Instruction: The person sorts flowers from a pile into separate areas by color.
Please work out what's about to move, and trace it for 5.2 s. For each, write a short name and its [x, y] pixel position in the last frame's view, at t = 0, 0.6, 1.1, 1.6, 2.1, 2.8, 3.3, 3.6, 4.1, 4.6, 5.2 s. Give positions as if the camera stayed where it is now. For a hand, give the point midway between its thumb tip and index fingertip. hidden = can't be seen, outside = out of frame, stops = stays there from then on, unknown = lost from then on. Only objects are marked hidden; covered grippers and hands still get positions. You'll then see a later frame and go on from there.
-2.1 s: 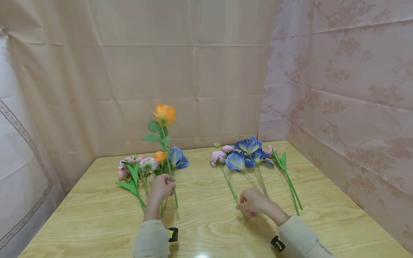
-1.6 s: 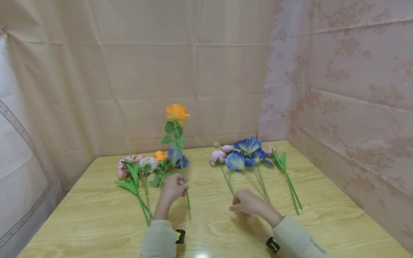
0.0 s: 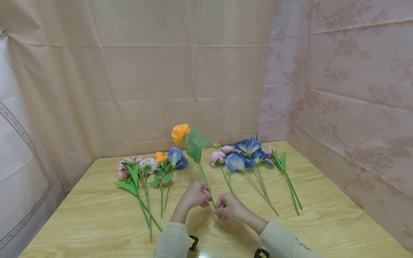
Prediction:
orange rose with leafy stem: [196, 158] [206, 170] [206, 174] stops
pink tulip with green leaves: [135, 179] [135, 179] [135, 179] [135, 179] [135, 179] [135, 179] [135, 179] [135, 179] [135, 179] [134, 177] [138, 164]
left hand: [211, 195] [214, 198] [214, 199] [213, 200] [212, 198] [166, 181] [142, 199] [142, 204] [142, 207] [136, 204] [146, 192]
right hand: [215, 212] [221, 216] [220, 215] [220, 217] [219, 219] [218, 221] unknown

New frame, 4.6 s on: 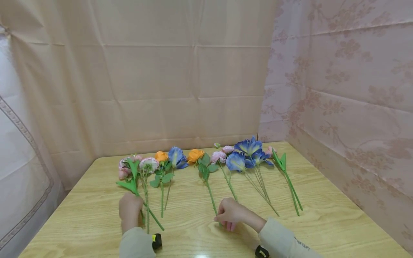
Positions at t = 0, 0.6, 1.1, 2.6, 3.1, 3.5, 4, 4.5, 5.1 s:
pink tulip with green leaves: [135, 176] [139, 163] [165, 155] [228, 171] [252, 161] [272, 162] [277, 168] [279, 170] [283, 170]
left hand: [137, 203] [146, 191] [172, 186] [224, 206] [224, 211] stops
right hand: [219, 222] [219, 222] [217, 216] [225, 187] [249, 173] [271, 170] [277, 176] [280, 182] [282, 181]

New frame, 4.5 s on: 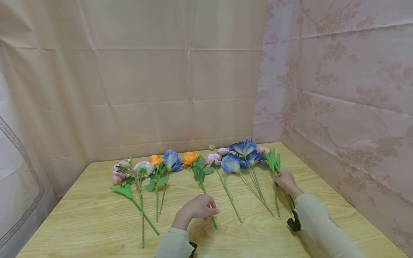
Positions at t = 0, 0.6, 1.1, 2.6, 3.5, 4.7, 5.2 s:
pink two-bloom peony stem: [138, 179] [138, 179] [138, 179] [138, 179] [138, 179] [134, 176] [144, 157]
left hand: [218, 213] [217, 214] [217, 215] [183, 193] [144, 204] [137, 202] [147, 186]
right hand: [274, 182] [277, 182] [277, 181] [251, 172] [242, 180] [241, 182] [238, 185]

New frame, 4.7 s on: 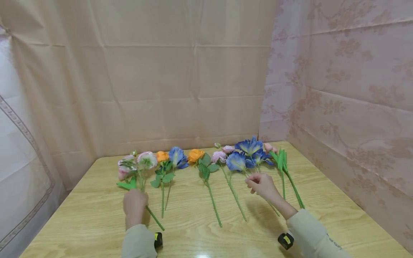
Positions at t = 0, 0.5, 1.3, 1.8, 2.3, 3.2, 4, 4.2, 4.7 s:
pink two-bloom peony stem: [141, 173] [150, 154] [177, 140] [196, 142] [206, 145] [209, 149] [225, 159] [227, 159] [227, 162]
left hand: [143, 198] [153, 183] [182, 176] [201, 179] [212, 182] [216, 184] [219, 187] [219, 188] [219, 191]
right hand: [246, 181] [243, 183] [231, 193] [217, 199] [212, 202] [221, 202] [238, 198] stops

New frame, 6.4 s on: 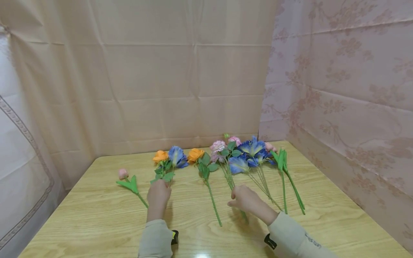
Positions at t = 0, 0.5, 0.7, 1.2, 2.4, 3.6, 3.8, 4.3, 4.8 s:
blue iris on thin stem: [175, 166] [175, 166] [175, 166] [174, 166] [171, 164] [191, 141] [191, 140] [218, 141] [223, 149]
left hand: [168, 191] [165, 198] [165, 198] [165, 198] [167, 184] [184, 184] [188, 186] [208, 192] [221, 202]
right hand: [231, 204] [232, 205] [232, 205] [231, 206] [231, 206] [225, 198] [221, 193] [217, 184] [220, 186]

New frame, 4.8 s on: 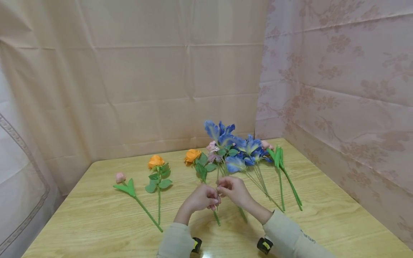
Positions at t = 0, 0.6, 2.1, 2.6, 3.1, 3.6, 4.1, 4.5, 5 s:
blue iris on thin stem: [219, 148] [233, 142] [254, 152] [253, 157] stops
left hand: [219, 202] [219, 204] [219, 211] [219, 212] [219, 212] [218, 211] [201, 189] [172, 186] [163, 199]
right hand: [217, 186] [235, 175] [268, 176] [264, 180] [265, 180] [258, 181] [249, 184] [246, 187] [244, 189]

